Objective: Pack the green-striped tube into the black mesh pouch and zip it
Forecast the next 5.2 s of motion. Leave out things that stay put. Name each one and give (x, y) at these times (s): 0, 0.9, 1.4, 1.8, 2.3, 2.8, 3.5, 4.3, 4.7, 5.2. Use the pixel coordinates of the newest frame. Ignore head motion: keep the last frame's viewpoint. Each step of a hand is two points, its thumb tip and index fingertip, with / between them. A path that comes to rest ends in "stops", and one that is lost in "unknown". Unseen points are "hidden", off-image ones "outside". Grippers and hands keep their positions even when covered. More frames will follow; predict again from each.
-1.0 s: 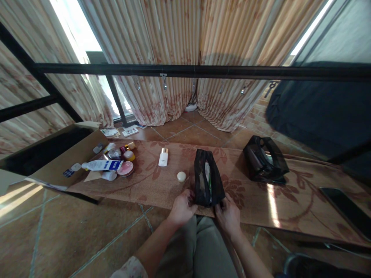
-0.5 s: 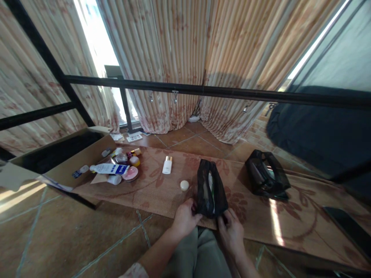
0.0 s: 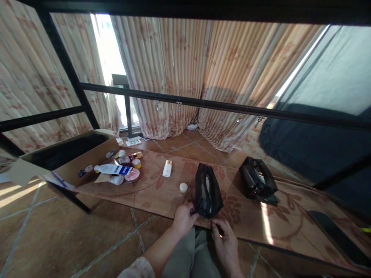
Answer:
left hand: (196, 216)/(195, 216) (195, 214)/(195, 215) (195, 214)/(195, 214) (195, 214)/(196, 212) (194, 214)/(197, 211) (197, 217)/(195, 211) (206, 215)/(202, 188) (204, 207)/(200, 188) (203, 205)/(201, 188) (207, 205)/(202, 189)
right hand: (215, 226)/(211, 223) (205, 220)/(204, 220) (208, 219)/(205, 224) (212, 207)/(208, 212) (213, 199)/(210, 201) (226, 214)/(220, 218) (216, 215)/(211, 204) (215, 205)/(210, 200) (213, 212)/(209, 205) (210, 207)/(208, 210)

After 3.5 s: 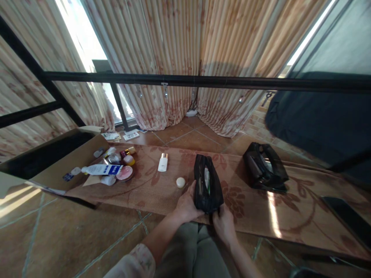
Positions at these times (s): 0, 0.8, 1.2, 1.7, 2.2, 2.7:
left hand: (205, 212)/(200, 182) (203, 203)/(198, 182) (202, 201)/(199, 183) (205, 201)/(200, 183) (207, 201)/(199, 182) (204, 198)/(199, 183)
right hand: (216, 211)/(210, 199) (215, 200)/(210, 194) (213, 208)/(208, 200) (210, 203)/(208, 205) (210, 203)/(214, 209) (211, 203)/(209, 206)

